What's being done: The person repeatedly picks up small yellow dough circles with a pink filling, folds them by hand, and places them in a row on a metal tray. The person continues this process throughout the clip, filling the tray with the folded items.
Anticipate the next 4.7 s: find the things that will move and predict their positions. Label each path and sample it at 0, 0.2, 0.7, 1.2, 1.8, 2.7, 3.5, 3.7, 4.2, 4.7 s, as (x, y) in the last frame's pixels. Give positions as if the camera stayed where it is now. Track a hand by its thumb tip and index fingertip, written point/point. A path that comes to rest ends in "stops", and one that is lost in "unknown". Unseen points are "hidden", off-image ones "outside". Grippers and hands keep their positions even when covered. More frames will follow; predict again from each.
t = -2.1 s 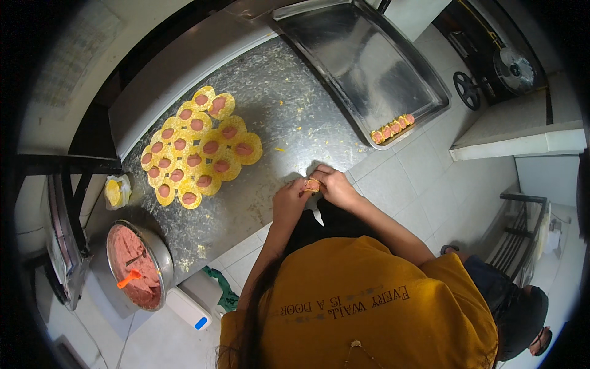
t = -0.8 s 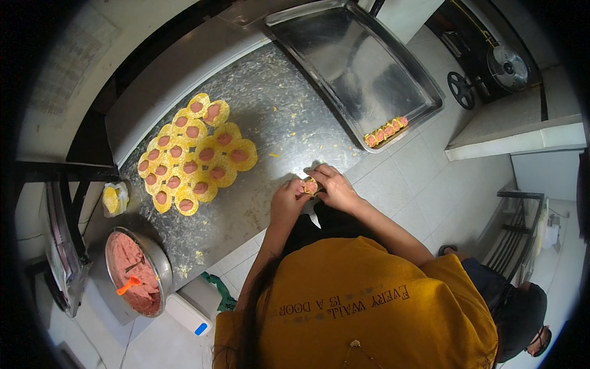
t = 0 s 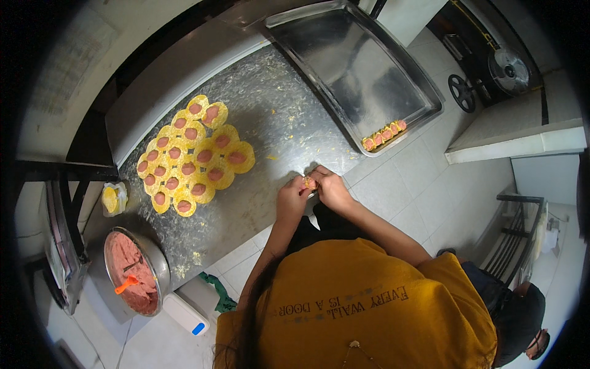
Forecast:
yellow dough circle with pink filling: (309, 184) (309, 184) (306, 186) (404, 114) (402, 124) (394, 127) (405, 123) stops
yellow dough circle with pink filling: (183, 206) (183, 206) (183, 206) (183, 206) (183, 206) (185, 208) (195, 215) (240, 191) (269, 189) (270, 190)
left hand: (310, 190)/(304, 182) (306, 191)/(302, 179) (240, 211)/(234, 205) (184, 222)/(182, 225) (183, 219)/(182, 224) (183, 216)/(182, 223) (188, 225)/(188, 216) (228, 202)/(228, 192) (258, 193)/(253, 189) (258, 195)/(254, 183)
right hand: (318, 183)/(311, 176) (318, 184)/(310, 174) (313, 189)/(302, 177) (401, 122)/(398, 109) (405, 121)/(398, 119) (411, 137)/(391, 121) (358, 126)/(349, 103) (284, 172)/(276, 166) (283, 180)/(281, 177) (286, 178)/(282, 172)

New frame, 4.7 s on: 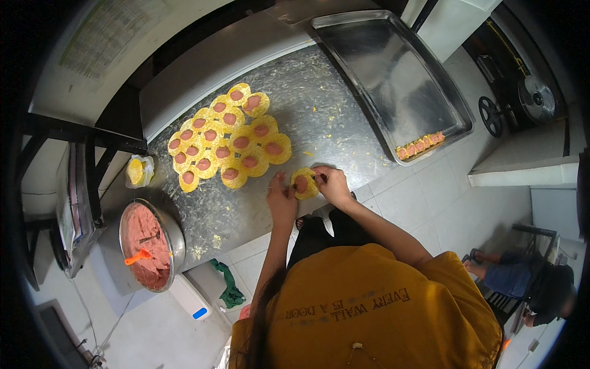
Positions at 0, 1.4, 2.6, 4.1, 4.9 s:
yellow dough circle with pink filling: (303, 184) (311, 185) (315, 190) (317, 190) (324, 186)
left hand: (289, 188)/(287, 175) (302, 193)/(299, 186) (312, 197)/(308, 186) (315, 197)/(310, 186) (248, 200)/(243, 195)
right hand: (318, 176)/(314, 169) (324, 185)/(316, 175) (325, 191)/(315, 184) (325, 191)/(318, 181) (332, 192)/(320, 185)

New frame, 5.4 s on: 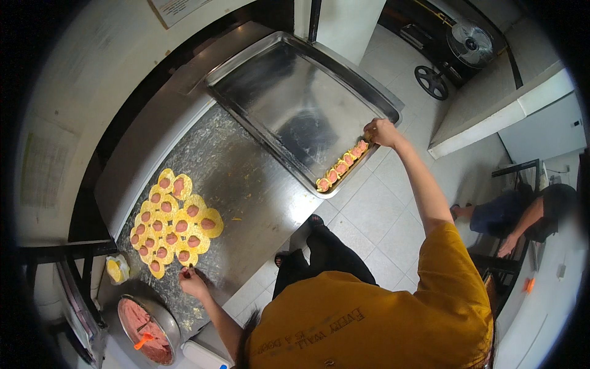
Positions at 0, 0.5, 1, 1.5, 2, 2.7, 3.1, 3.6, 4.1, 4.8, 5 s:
yellow dough circle with pink filling: (185, 256) (185, 256) (185, 256) (186, 256) (188, 265) (225, 266) (229, 261) (234, 259) (230, 260) (229, 262) (235, 263)
left hand: (191, 268)/(187, 270) (189, 269)/(187, 271) (191, 268)/(189, 271) (190, 267)/(189, 271) (189, 274)/(186, 270) (224, 265)/(221, 257) (232, 264)/(226, 258) (234, 266)/(229, 260) (237, 264)/(233, 256) (234, 264)/(228, 259) (241, 264)/(235, 258)
right hand: (374, 137)/(367, 131) (374, 145)/(360, 139) (380, 150)/(364, 136) (378, 154)/(361, 139) (312, 169)/(292, 152) (234, 246)/(231, 245) (247, 245)/(241, 243) (248, 243)/(243, 236) (249, 252)/(237, 247) (251, 249)/(242, 245) (253, 253)/(241, 248)

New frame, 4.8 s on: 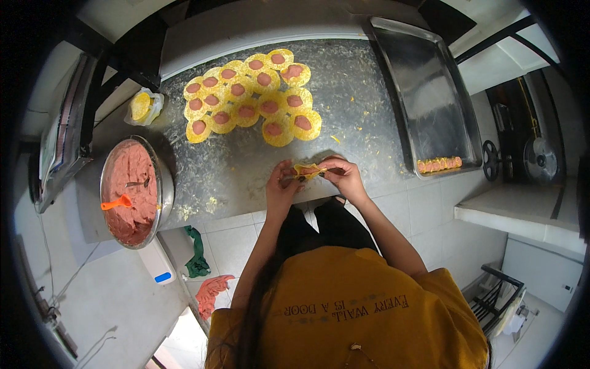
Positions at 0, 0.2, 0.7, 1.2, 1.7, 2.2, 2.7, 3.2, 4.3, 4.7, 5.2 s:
yellow dough circle with pink filling: (309, 171) (310, 176) (312, 179) (309, 185) (310, 185) (313, 182) (312, 180) (312, 188) (447, 161) (450, 162) (462, 162)
yellow dough circle with pink filling: (276, 130) (276, 130) (276, 130) (276, 130) (276, 130) (276, 130) (276, 130) (276, 130) (264, 131) (270, 137) (323, 159)
left hand: (299, 178)/(295, 169) (299, 183)/(298, 173) (307, 189)/(305, 174) (302, 191)/(301, 178) (307, 191)/(301, 181) (313, 190)/(307, 181) (310, 186)/(306, 178) (285, 179)/(283, 168) (248, 147)/(242, 147) (251, 145)/(250, 143) (303, 160)/(303, 149)
right hand: (323, 175)/(319, 166) (321, 181)/(315, 168) (322, 182)/(314, 170) (315, 187)/(309, 178) (318, 187)/(312, 179) (322, 185)/(316, 171) (319, 185)/(315, 171) (312, 188)/(306, 173) (454, 174)/(448, 158) (459, 178)/(452, 157) (332, 159)/(325, 147)

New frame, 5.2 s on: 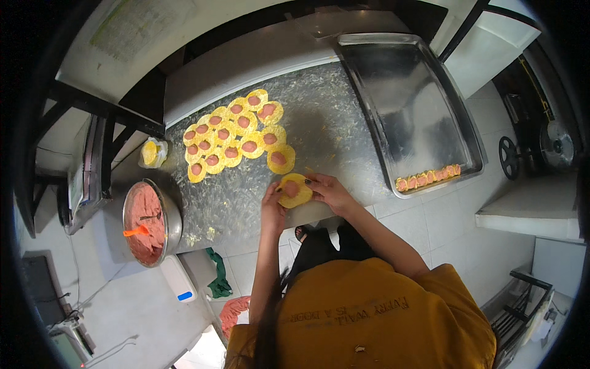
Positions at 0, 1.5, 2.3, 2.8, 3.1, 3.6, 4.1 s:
yellow dough circle with pink filling: (293, 190) (298, 198) (301, 208) (303, 206) (297, 206) stops
left hand: (282, 191)/(283, 181) (291, 210)/(286, 199) (305, 213)/(299, 205) (306, 211)/(299, 205) (303, 208)/(297, 199) stops
right hand: (309, 188)/(304, 177) (314, 201)/(309, 193) (313, 211)/(304, 202) (313, 208)/(305, 198) (309, 206)/(301, 198) stops

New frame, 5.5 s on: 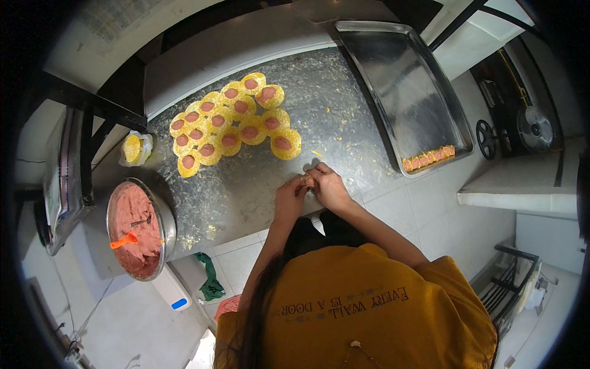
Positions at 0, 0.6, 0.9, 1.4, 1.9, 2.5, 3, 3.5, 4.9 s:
yellow dough circle with pink filling: (309, 182) (463, 139) (455, 148) (452, 150) (457, 149) stops
yellow dough circle with pink filling: (284, 143) (284, 143) (284, 143) (282, 143) (277, 150) (312, 177) (309, 179) (310, 170) (320, 187)
left hand: (305, 187)/(304, 179) (268, 164)/(262, 163) (265, 163)/(259, 162) (263, 163)/(257, 164) (255, 161)/(252, 162) (294, 180)/(293, 168) (297, 189)/(298, 174) (302, 181)/(299, 177) (317, 192)/(311, 183)
right hand: (315, 184)/(308, 170) (454, 146)/(452, 136) (450, 153)/(446, 147) (451, 155)/(444, 147) (455, 148)/(449, 134) (318, 170)/(313, 167) (320, 186)/(315, 174) (319, 181)/(318, 167) (328, 189)/(320, 181)

